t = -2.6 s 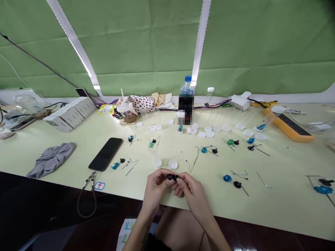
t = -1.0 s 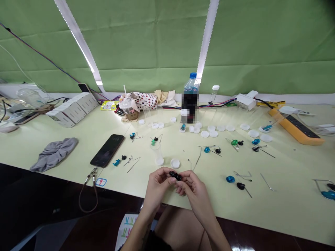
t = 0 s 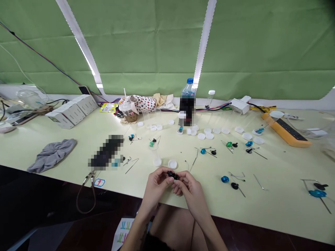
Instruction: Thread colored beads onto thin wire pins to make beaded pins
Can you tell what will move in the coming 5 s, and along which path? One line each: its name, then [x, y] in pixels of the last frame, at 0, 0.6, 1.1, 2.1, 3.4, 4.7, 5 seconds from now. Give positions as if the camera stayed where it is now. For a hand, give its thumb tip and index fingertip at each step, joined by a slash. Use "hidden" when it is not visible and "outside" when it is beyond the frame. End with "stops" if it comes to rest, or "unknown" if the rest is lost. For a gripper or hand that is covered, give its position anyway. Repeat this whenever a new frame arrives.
left hand: [174, 177]/[174, 174] [176, 179]/[175, 175] [173, 180]/[171, 173] [175, 177]/[170, 171] [173, 174]/[167, 170] stops
right hand: [176, 178]/[174, 180] [176, 179]/[175, 181] [178, 180]/[177, 180] [180, 179]/[180, 174] [177, 181]/[178, 177] [176, 183]/[176, 182] [176, 184]/[176, 183]

